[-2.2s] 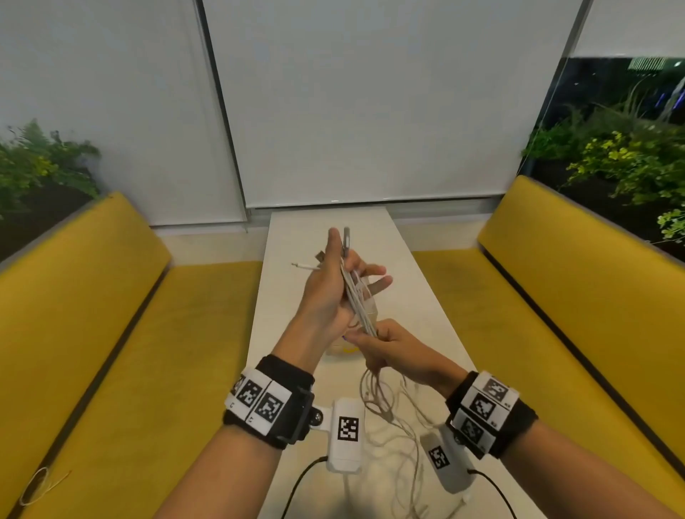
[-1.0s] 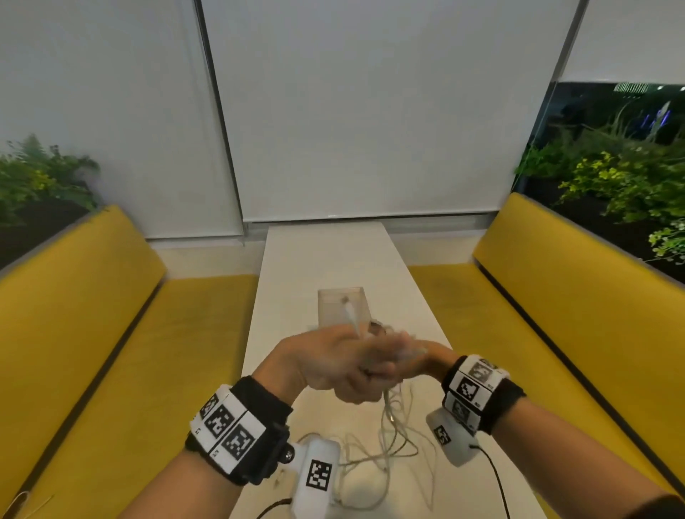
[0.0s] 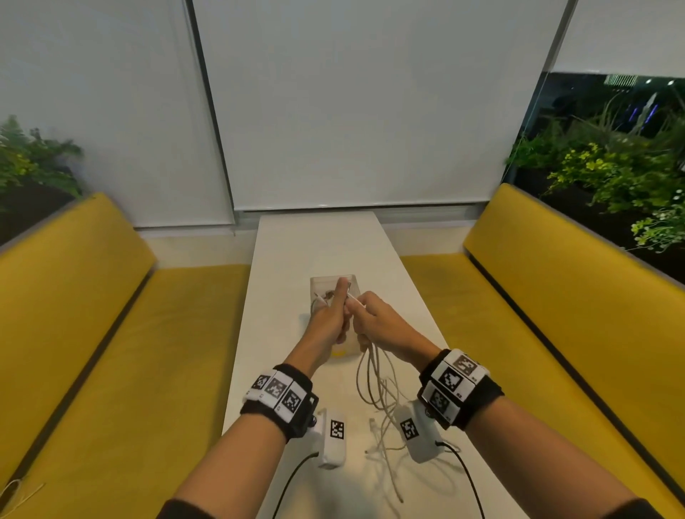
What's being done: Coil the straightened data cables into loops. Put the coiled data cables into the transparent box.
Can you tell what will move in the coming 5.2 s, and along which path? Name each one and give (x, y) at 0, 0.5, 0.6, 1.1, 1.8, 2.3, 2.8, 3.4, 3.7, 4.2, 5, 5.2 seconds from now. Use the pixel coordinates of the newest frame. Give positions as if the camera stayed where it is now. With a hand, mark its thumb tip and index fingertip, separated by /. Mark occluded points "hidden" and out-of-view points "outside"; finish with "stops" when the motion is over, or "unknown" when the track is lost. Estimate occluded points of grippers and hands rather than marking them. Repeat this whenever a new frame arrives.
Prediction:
bundle of white data cables: (364, 337) (345, 313) (354, 306) (354, 335) (335, 308) (346, 291) (366, 347) (381, 391) (373, 358) (366, 315) (354, 305) (340, 308)
left hand: (344, 276)/(351, 308) (332, 228)/(345, 268) (359, 241)/(361, 288) (370, 345)/(348, 370) (349, 278)/(347, 304) (348, 244)/(350, 277) (390, 370)/(367, 385) (385, 424)/(366, 410) (388, 382)/(372, 367) (379, 310)/(362, 306) (332, 282)/(340, 297) (319, 283)/(327, 302)
right hand: (348, 298)/(347, 316) (322, 350)/(342, 365) (324, 356)/(326, 353) (350, 343)/(358, 350) (339, 313)/(343, 315) (324, 336)/(345, 344) (355, 365)/(350, 373) (340, 348)/(340, 367) (355, 317)/(355, 340) (386, 292)/(379, 304) (371, 307)/(360, 315) (363, 316)/(350, 324)

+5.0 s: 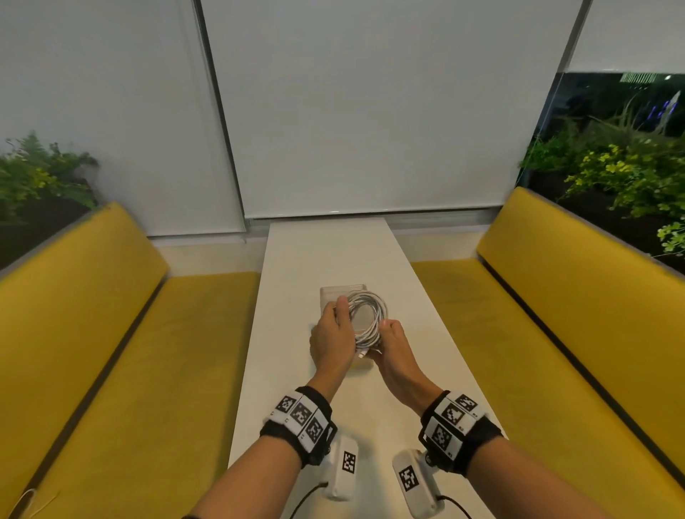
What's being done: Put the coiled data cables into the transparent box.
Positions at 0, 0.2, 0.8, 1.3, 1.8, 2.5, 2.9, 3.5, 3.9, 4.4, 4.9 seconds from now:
bundle of white data cables: (365, 319) (350, 322) (327, 310) (321, 324) (328, 336) (363, 351) (365, 353) (363, 346) (358, 342) stops
transparent box drawer: (347, 322) (347, 322) (349, 323) (349, 328) (350, 344) (358, 349) (359, 349) (358, 346) stops
left hand: (342, 296)/(350, 311) (329, 296)/(337, 315) (305, 288)/(314, 307) (299, 302)/(309, 320) (308, 314)/(316, 335) (348, 331)/(344, 331) (352, 354)/(351, 346) (352, 368)/(357, 355) (374, 356)/(373, 343) (362, 350)/(367, 341) (355, 353)/(361, 351)
right hand: (382, 321)/(371, 330) (374, 331)/(361, 339) (354, 346)/(352, 352) (346, 340)/(348, 347) (349, 363)/(355, 355) (354, 379)/(362, 364) (359, 378)/(361, 369) (359, 374)/(360, 369) (364, 374)/(363, 370) (359, 370)/(361, 365) (358, 368)/(358, 366)

